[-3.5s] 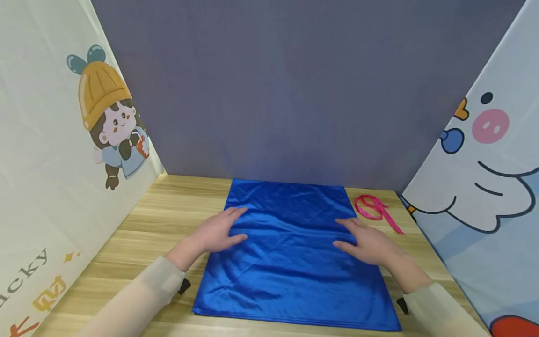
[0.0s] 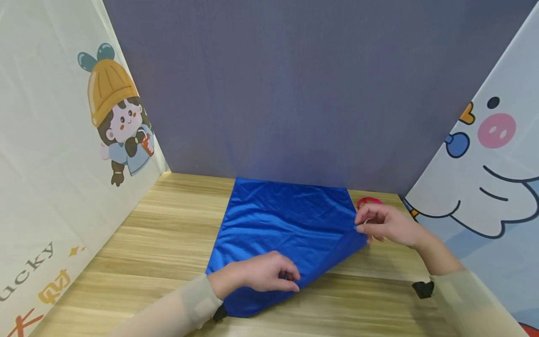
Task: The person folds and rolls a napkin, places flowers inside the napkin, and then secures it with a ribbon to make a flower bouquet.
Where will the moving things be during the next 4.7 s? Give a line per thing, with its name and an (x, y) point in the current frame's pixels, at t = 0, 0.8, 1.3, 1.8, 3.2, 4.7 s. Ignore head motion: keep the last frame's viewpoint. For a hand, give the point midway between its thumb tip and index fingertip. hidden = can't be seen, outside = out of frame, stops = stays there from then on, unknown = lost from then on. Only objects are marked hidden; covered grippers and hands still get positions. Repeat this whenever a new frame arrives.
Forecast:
blue satin napkin: (291, 239) (291, 239) (290, 238) (287, 236) (259, 227) (254, 225)
left hand: (301, 293) (298, 285) (293, 272) (278, 257) (237, 232) (220, 232)
right hand: (363, 230) (352, 217) (345, 207) (330, 190) (261, 167) (253, 206)

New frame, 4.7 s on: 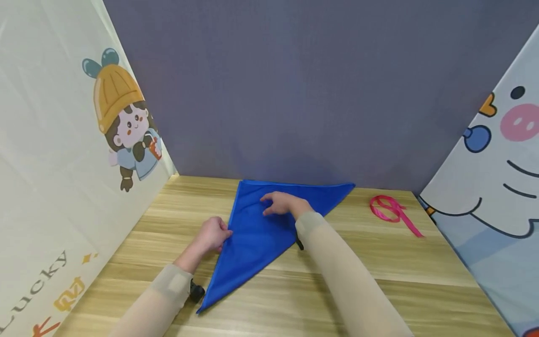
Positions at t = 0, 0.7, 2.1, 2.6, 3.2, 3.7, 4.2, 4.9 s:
left hand: (229, 235) (234, 229) (251, 245) (251, 253) (253, 258) stops

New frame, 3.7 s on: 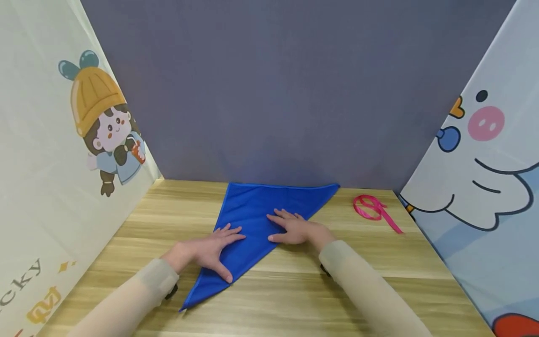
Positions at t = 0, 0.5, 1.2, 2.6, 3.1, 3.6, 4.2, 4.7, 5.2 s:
blue satin napkin: (254, 223) (254, 223) (254, 223) (254, 223) (254, 223) (254, 223) (254, 223) (259, 223) (265, 224)
right hand: (269, 229) (246, 280) (248, 280) (296, 228) unknown

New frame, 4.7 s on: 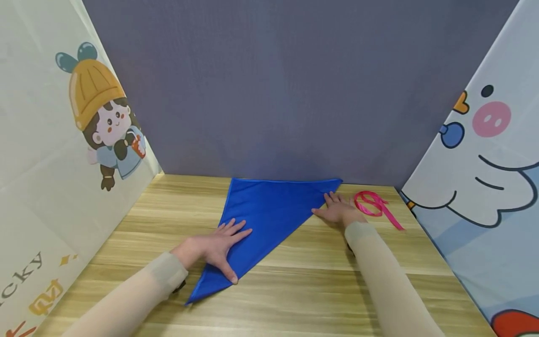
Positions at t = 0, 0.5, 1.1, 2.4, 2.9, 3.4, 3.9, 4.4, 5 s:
left hand: (247, 255) (255, 257) (252, 244) (219, 279) (217, 281) (220, 277) (221, 270) (220, 267) (219, 284)
right hand: (322, 202) (329, 203) (323, 200) (237, 292) (237, 293) (239, 286) (237, 281) (237, 284) (238, 289)

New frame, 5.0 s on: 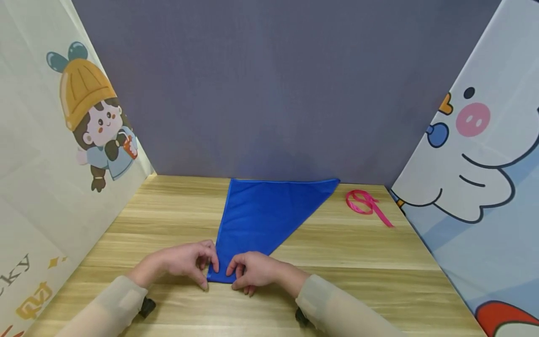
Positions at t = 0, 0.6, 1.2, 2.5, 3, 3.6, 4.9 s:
left hand: (213, 283) (215, 276) (214, 278) (219, 267) (217, 273) (222, 260) (225, 260)
right hand: (232, 287) (232, 287) (231, 286) (233, 281) stops

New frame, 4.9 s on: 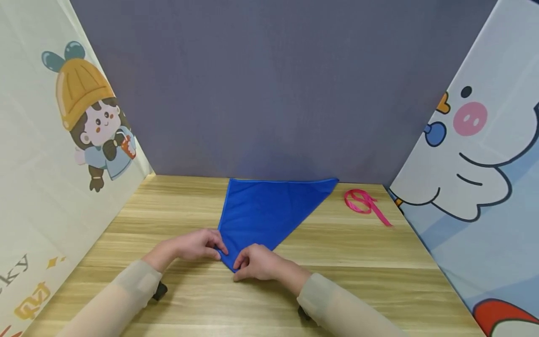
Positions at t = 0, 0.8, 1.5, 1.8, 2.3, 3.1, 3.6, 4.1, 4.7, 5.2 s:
left hand: (224, 259) (228, 253) (227, 251) (228, 250) (227, 255) (232, 247) (235, 242) (233, 252) (233, 250) (235, 247)
right hand: (235, 279) (239, 274) (243, 270) (245, 268) (241, 272) (247, 266) stops

